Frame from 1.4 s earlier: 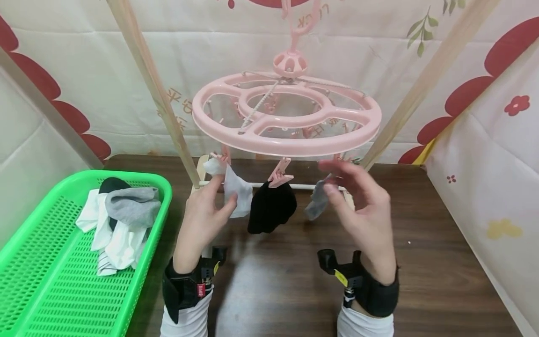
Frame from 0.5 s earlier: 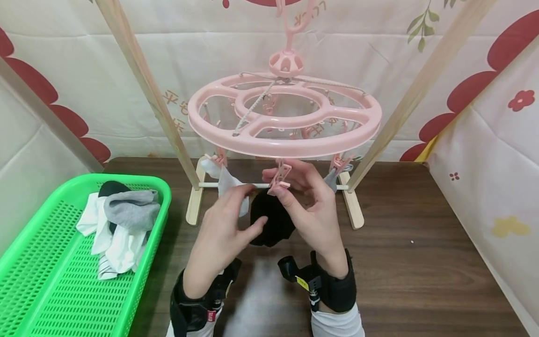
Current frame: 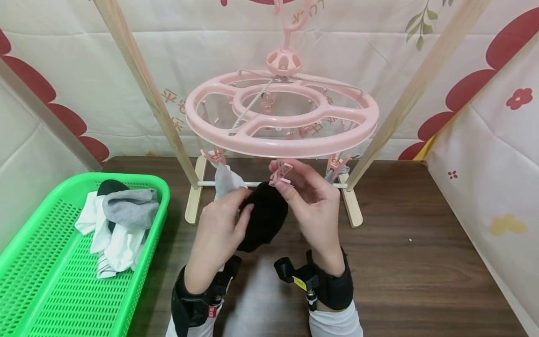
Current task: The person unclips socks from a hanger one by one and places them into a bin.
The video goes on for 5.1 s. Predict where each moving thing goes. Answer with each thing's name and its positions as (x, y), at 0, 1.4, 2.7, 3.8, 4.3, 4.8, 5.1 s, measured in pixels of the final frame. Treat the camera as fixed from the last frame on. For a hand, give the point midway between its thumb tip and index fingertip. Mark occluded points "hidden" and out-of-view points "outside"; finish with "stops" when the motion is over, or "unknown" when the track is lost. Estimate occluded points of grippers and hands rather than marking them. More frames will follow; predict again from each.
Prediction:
black sock: (264, 215) (109, 217) (115, 245) stops
gray sock: (331, 176) (331, 176) (331, 176) (331, 176) (331, 176) (293, 202) (289, 203)
left hand: (261, 201) (92, 198) (188, 185) (257, 197) (288, 206) (287, 207) (281, 207)
right hand: (287, 173) (293, 181) (358, 168) (341, 156) (328, 161) stops

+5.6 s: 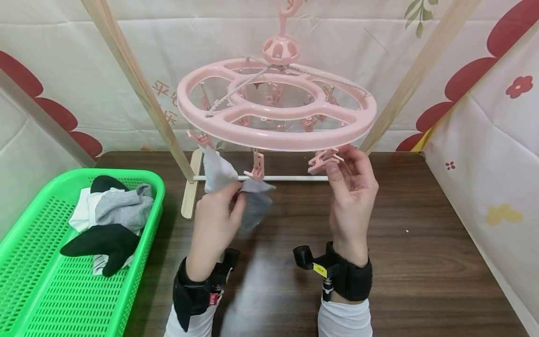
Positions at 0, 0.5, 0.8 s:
gray sock: (255, 203) (221, 208) hidden
left hand: (252, 195) (213, 188) unknown

